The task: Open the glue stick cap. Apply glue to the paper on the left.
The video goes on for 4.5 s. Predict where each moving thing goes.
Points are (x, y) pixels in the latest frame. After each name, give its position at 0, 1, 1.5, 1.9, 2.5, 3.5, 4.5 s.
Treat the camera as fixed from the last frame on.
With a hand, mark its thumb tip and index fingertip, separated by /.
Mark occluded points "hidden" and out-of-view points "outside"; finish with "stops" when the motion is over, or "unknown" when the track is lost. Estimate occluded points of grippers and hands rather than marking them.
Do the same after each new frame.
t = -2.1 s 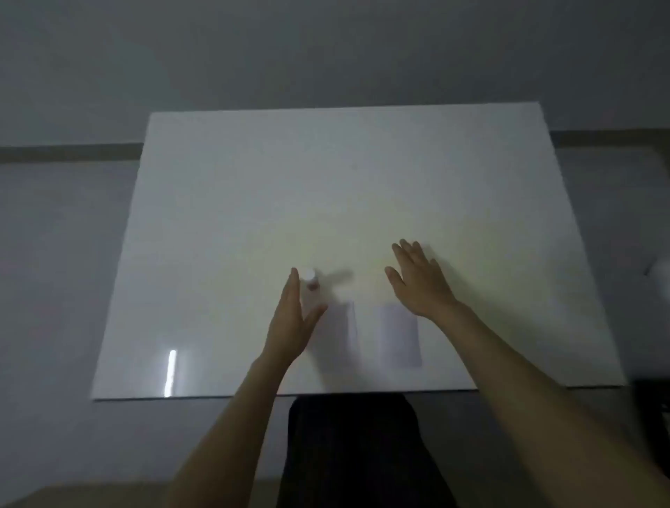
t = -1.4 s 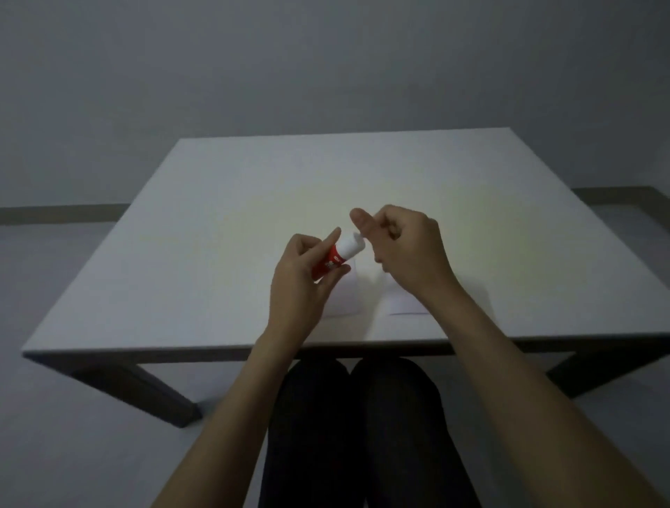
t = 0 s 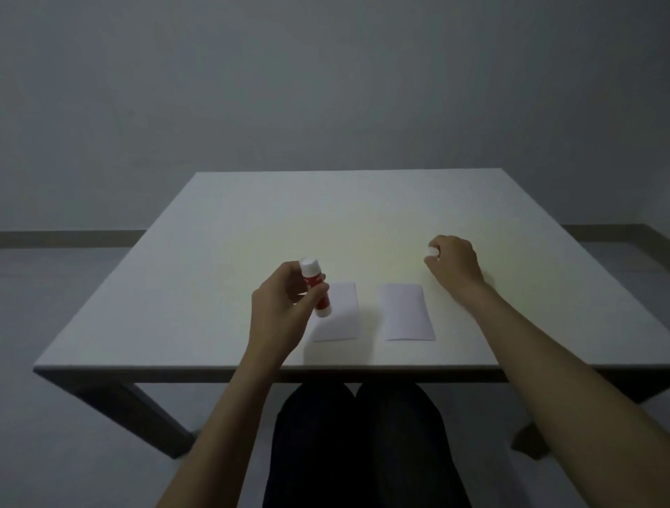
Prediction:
red and white glue stick: (316, 288) (337, 262) (338, 257) (348, 273) (360, 278) (364, 296) (366, 284)
small white glue cap: (432, 252) (432, 267) stops
left hand: (323, 285)/(317, 271) (340, 254)/(333, 252) (340, 252)/(338, 247) (346, 271)/(351, 258) (317, 318)/(310, 273) (320, 322)/(322, 281) (320, 329)/(319, 281)
right hand: (432, 256)/(433, 249) (365, 258)/(353, 269) (362, 266)/(361, 263) (362, 280)/(373, 315) (361, 277)/(359, 269) (368, 299)/(360, 282) (370, 286)/(363, 275)

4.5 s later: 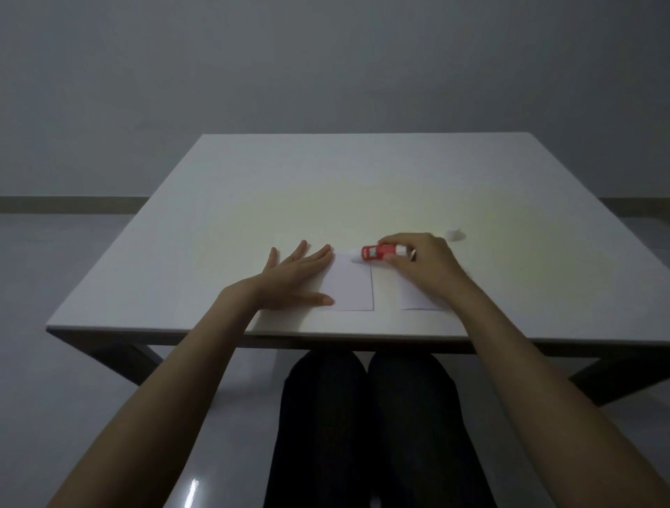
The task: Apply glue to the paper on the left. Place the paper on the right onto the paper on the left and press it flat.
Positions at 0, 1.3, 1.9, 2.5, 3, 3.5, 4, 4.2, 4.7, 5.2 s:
red and white glue stick: (381, 252) (338, 228) (307, 210) stops
small white paper sheet: (349, 283) (349, 283) (349, 283) (340, 295) (401, 237) (424, 261) (425, 273) stops
left hand: (332, 297)/(332, 248) (341, 227)/(336, 213) (309, 209)/(301, 202) (316, 212)/(296, 192) (367, 259)/(365, 254) (399, 263)/(378, 252) (399, 271)/(380, 260) (400, 271)/(381, 260) stops
right hand: (386, 254)/(379, 242) (361, 281)/(344, 284) (325, 325)/(336, 286) (336, 324)/(342, 336) (425, 265)/(425, 266) (446, 275)/(448, 285) (446, 288)/(452, 297) stops

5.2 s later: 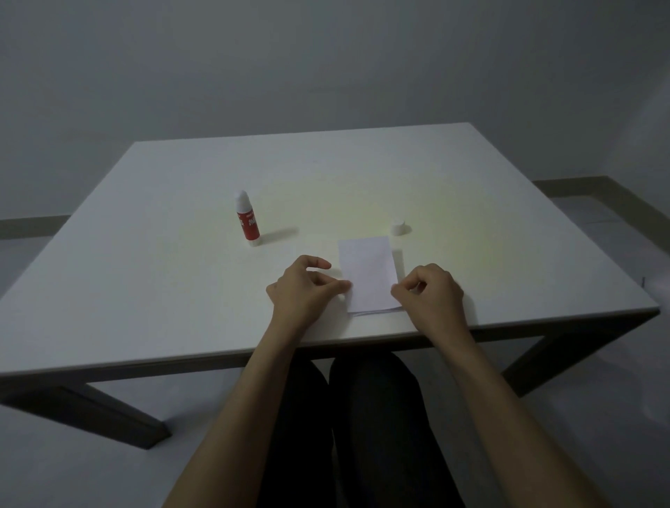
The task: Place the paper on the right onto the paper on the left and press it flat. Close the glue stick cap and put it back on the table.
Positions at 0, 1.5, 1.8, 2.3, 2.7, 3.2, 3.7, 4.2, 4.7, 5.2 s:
red and white glue stick: (248, 219) (248, 219) (248, 219) (248, 219) (248, 219) (248, 219) (248, 219) (289, 222) (312, 228) (311, 229)
small white paper sheet: (368, 273) (322, 279) (318, 281) (311, 280) (312, 280) (318, 282) stops
left hand: (349, 274)/(331, 266) (318, 298)/(308, 246) (318, 300)/(308, 246) (317, 299)/(309, 246) (318, 300)/(309, 246) (318, 298)/(307, 245) (252, 227)/(216, 210) (296, 211)/(302, 207) (313, 218)/(319, 216) (314, 211)/(308, 215)
right hand: (396, 287)/(402, 295) (325, 285)/(331, 250) (324, 270)/(329, 239) (302, 296)/(310, 252) (315, 286)/(321, 246) (333, 289)/(332, 247) (347, 264)/(356, 236) (335, 219)/(307, 254) (323, 236)/(326, 249) (309, 248)/(333, 234)

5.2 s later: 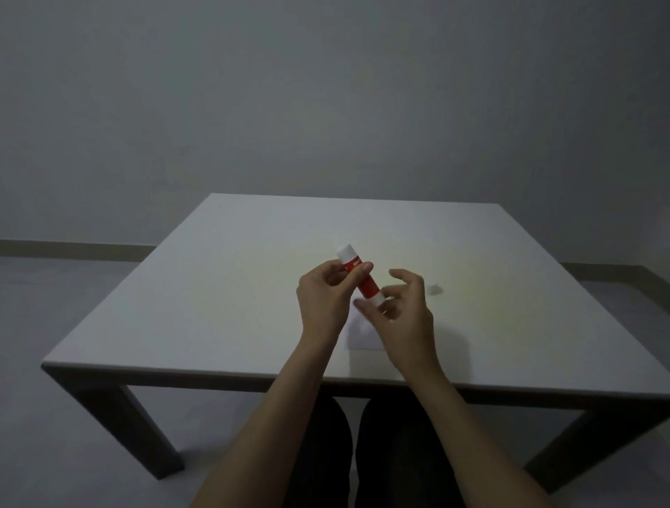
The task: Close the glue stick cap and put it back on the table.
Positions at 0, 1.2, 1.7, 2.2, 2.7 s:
red and white glue stick: (361, 277) (329, 275) (329, 289) (325, 292) (303, 255)
small white glue cap: (433, 289) (374, 263) (348, 286) (344, 287) (303, 239)
left hand: (367, 262)/(361, 265) (343, 281)/(338, 260) (346, 297)/(340, 277) (343, 300)/(332, 284) (321, 254)/(301, 250)
right hand: (359, 292)/(378, 284) (373, 268)/(369, 252) (348, 279)/(352, 289) (340, 279)/(338, 266) (408, 280)/(395, 294)

